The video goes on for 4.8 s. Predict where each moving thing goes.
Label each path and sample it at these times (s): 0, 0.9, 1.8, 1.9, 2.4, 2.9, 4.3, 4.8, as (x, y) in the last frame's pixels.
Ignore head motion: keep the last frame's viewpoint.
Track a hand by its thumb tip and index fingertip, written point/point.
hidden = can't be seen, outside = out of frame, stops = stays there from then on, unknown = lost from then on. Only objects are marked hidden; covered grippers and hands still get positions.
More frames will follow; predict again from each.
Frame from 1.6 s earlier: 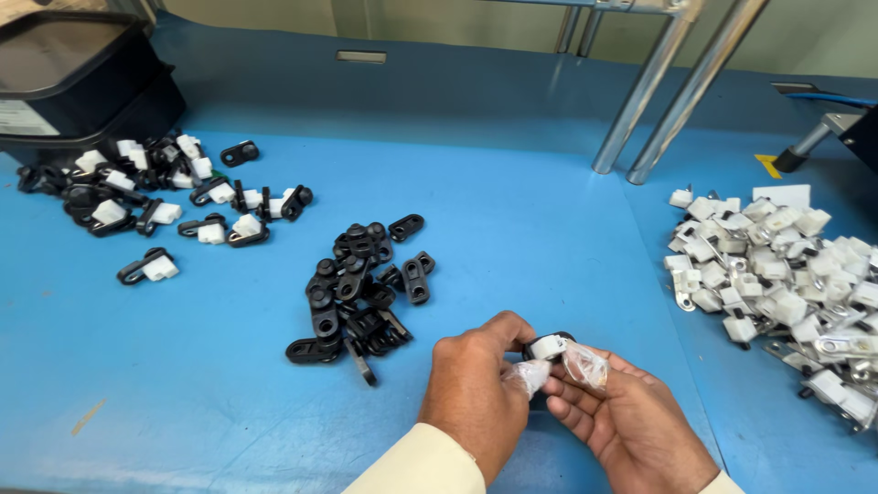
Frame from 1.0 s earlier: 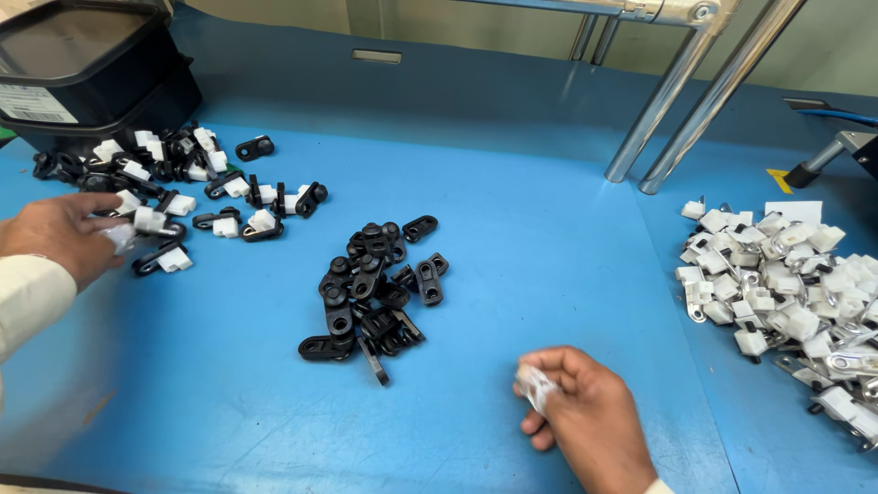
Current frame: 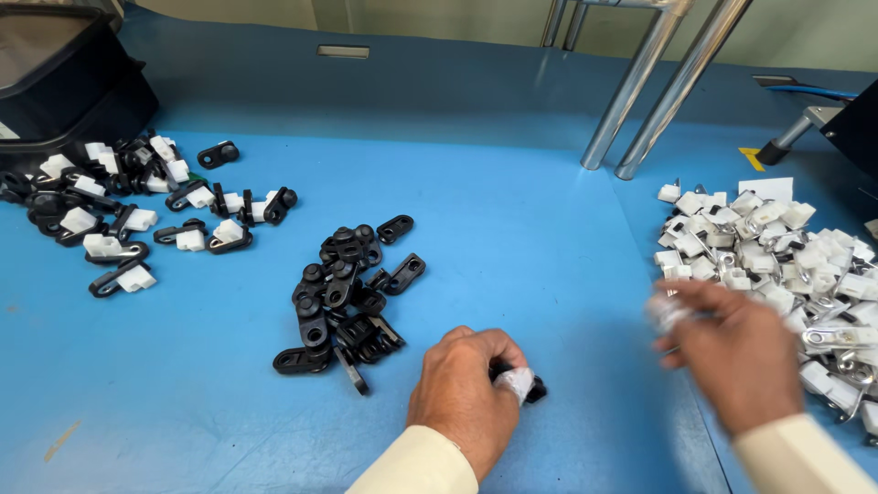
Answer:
black oblong rubber cover: (523, 383) (542, 400) (556, 387) (559, 388) (565, 384) (554, 396) stops
white switch with metal tab: (654, 297) (626, 332) (568, 365) (570, 366) (572, 368) (558, 377) (562, 376) (566, 374)
left hand: (511, 390)/(515, 386) (529, 415)/(526, 394) (527, 368)/(521, 368) (534, 371)/(527, 367) (535, 368)/(528, 368) (528, 368)/(528, 368) (543, 394)/(525, 384) (547, 386)/(530, 379)
right hand: (667, 323)/(657, 294) (629, 343)/(631, 304) (576, 392)/(581, 353) (587, 390)/(586, 350) (573, 379)/(584, 359) (562, 396)/(557, 351) (564, 375)/(560, 361) (565, 379)/(558, 356)

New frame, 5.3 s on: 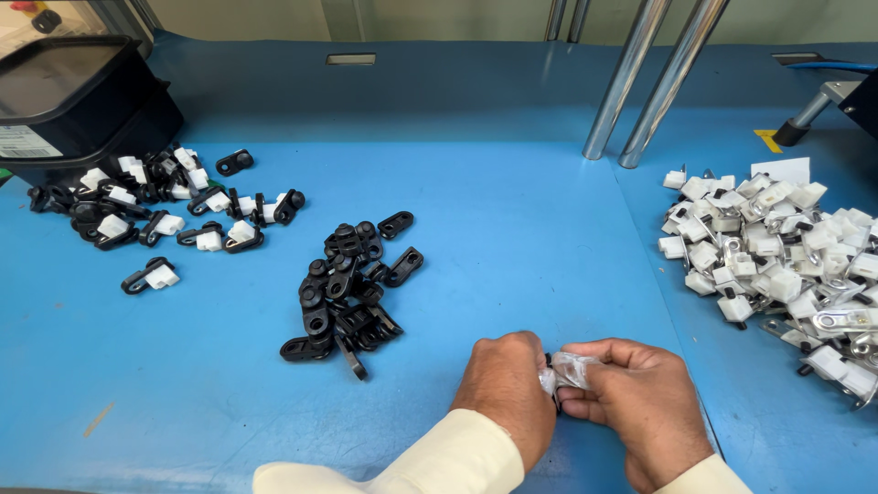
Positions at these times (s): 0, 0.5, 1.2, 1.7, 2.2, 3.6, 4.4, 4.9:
black oblong rubber cover: (551, 379) (515, 353) (523, 376) (532, 390) (520, 387) (530, 374) (538, 363) (570, 363)
white switch with metal tab: (561, 368) (529, 351) (534, 369) (540, 379) (531, 379) (533, 360) (552, 361) (555, 365)
left hand: (538, 391)/(538, 381) (521, 380)/(501, 329) (520, 402)/(521, 357) (517, 416)/(529, 367) (513, 415)/(519, 368) (520, 392)/(522, 347) (538, 402)/(528, 341) (539, 369)/(545, 358)
right hand: (575, 357)/(563, 361) (582, 331)/(565, 344) (563, 367)/(548, 380) (549, 380)/(537, 392) (571, 375)/(549, 388) (582, 386)/(551, 389) (588, 386)/(567, 388) (613, 344)/(584, 364)

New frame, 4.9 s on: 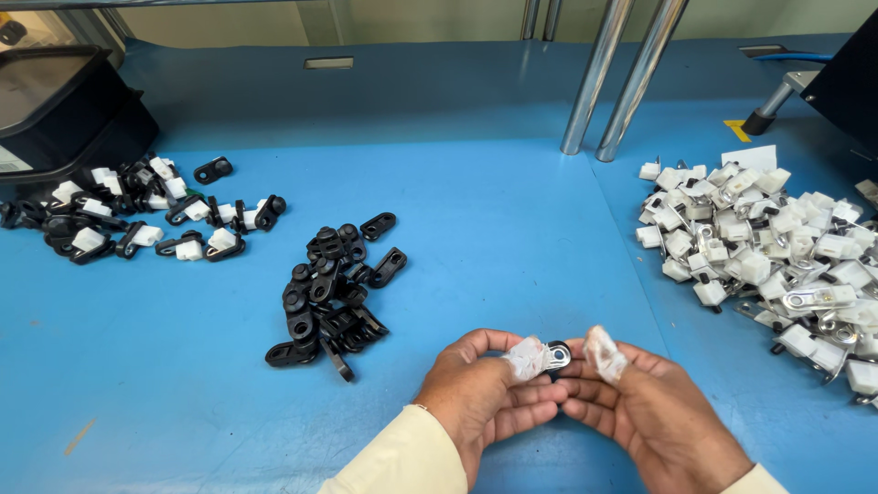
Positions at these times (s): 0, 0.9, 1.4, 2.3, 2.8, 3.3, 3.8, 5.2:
black oblong rubber cover: (554, 354) (557, 337) (551, 341) (551, 349) (533, 362) (546, 359) (557, 365) (545, 350)
white switch with metal tab: (539, 357) (548, 354) (543, 352) (544, 355) (546, 371) (545, 365) (555, 370) (547, 341)
left hand: (524, 361)/(530, 350) (531, 362)/(555, 358) (521, 364)/(541, 358) (527, 359)/(535, 359) (532, 374)/(535, 365) (537, 369)/(530, 365) (554, 365)/(546, 376) (547, 350)/(540, 319)
right hand: (595, 334)/(568, 355) (569, 346)/(566, 371) (575, 373)/(557, 368) (571, 330)/(556, 366) (572, 357)/(561, 360) (595, 341)/(566, 367) (576, 327)/(569, 357) (588, 368)/(564, 354)

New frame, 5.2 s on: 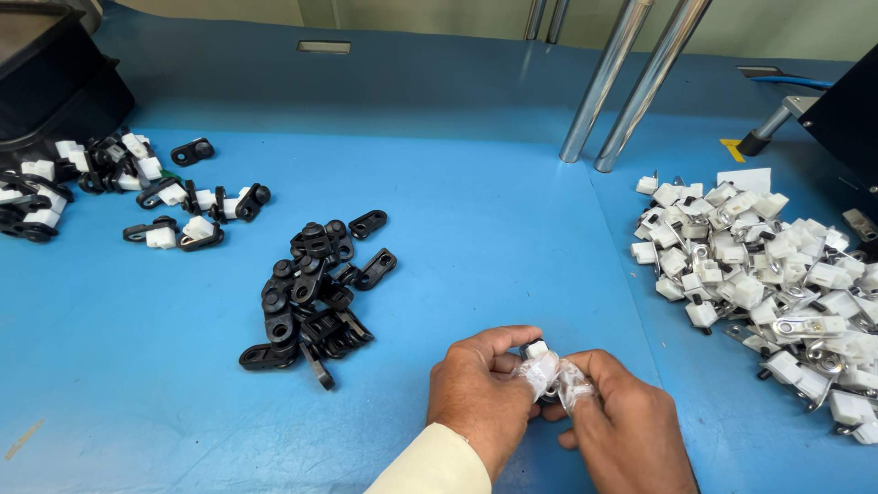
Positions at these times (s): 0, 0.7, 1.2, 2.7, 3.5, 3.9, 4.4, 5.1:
black oblong rubber cover: (536, 366) (548, 400) (553, 405) (533, 360) (106, 237) (60, 244) outside outside
white switch with metal tab: (539, 357) (547, 372) (556, 378) (548, 350) (118, 225) (73, 233) (10, 244) (10, 244)
black oblong rubber cover: (376, 269) (376, 269) (376, 269) (376, 269) (376, 269) (376, 269) (412, 280) (468, 296)
left hand: (540, 369)/(534, 335) (541, 374)/(559, 346) (539, 381)/(555, 348) (546, 392)/(531, 334) (131, 257)/(102, 238) (109, 237)/(79, 196) (354, 274)/(371, 284) (465, 269)/(458, 263)
right hand: (579, 386)/(554, 370) (570, 379)/(562, 386) (585, 388)/(577, 391) (570, 362)/(557, 356) (481, 395)/(469, 371) (469, 387)/(461, 369) (645, 319)/(653, 292) (648, 273)/(655, 252)

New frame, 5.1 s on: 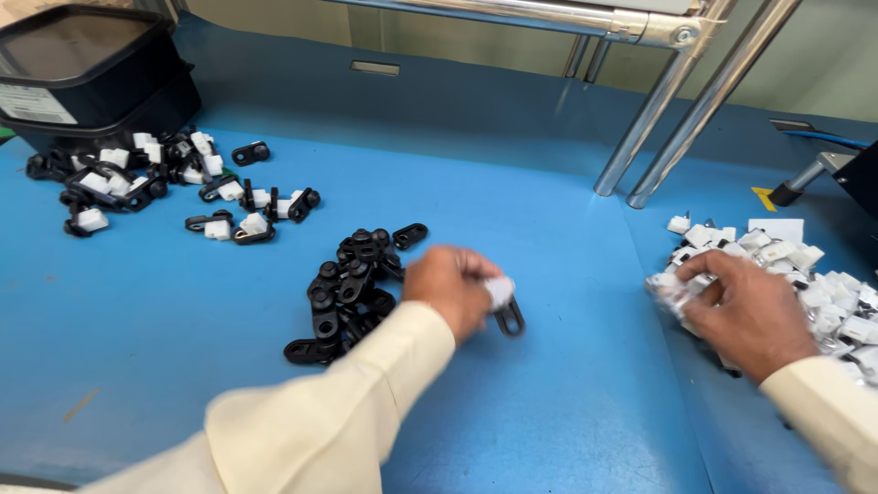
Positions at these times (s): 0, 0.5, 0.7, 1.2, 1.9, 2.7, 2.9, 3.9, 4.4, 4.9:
black oblong rubber cover: (506, 312) (528, 373) (528, 373) (531, 369) (532, 372) (549, 381) (574, 399) (568, 384) stops
white switch with metal tab: (661, 285) (608, 315) (609, 316) (610, 336) (604, 338) (605, 347) (599, 371) (578, 382) stops
left hand: (507, 285)/(500, 279) (519, 363)/(515, 346) (518, 365)/(517, 348) (508, 359)/(511, 352) (520, 358)/(510, 349) (537, 366)/(525, 375) (552, 382)/(544, 390) (551, 395)/(549, 388) (562, 406)/(555, 370) (556, 389)/(551, 388)
right hand: (682, 307)/(690, 287) (623, 331)/(640, 301) (605, 330)/(608, 299) (636, 347)/(599, 299) (597, 344)/(603, 314) (614, 359)/(614, 325) (601, 388)/(603, 352) (577, 389)/(587, 358) (590, 380)/(581, 368) (582, 375)/(576, 377)

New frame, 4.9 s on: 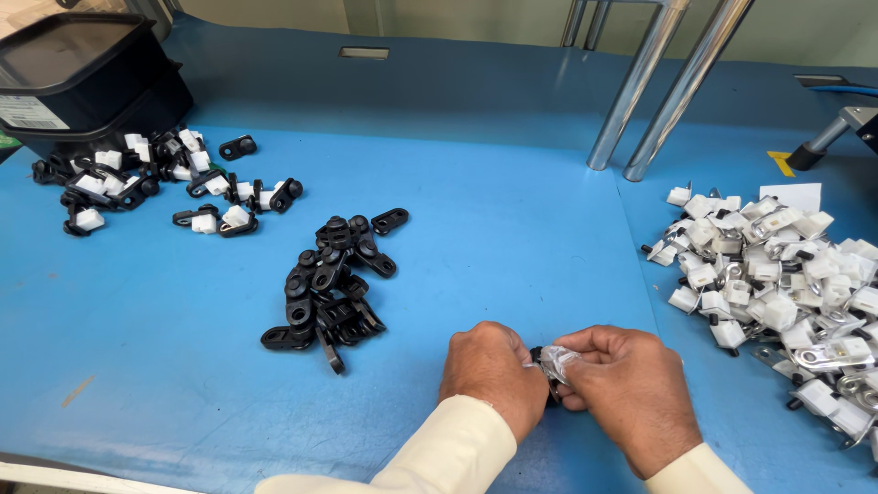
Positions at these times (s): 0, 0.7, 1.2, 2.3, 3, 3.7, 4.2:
black oblong rubber cover: (543, 372) (521, 363) (532, 374) (503, 361) (500, 361) (503, 360) (511, 361)
white switch with metal tab: (553, 361) (532, 353) (542, 364) (514, 354) (498, 348) (499, 353) (512, 369)
left hand: (527, 369)/(524, 369) (527, 382)/(510, 340) (540, 408)/(542, 354) (495, 401)/(504, 345) (508, 374)/(489, 340) (512, 374)/(482, 347) (505, 384)/(511, 346)
right hand: (557, 355)/(553, 358) (580, 344)/(570, 357) (559, 368)/(551, 387) (551, 376)/(531, 373) (556, 363)/(524, 373) (542, 377)/(523, 377) (556, 356)/(536, 366)

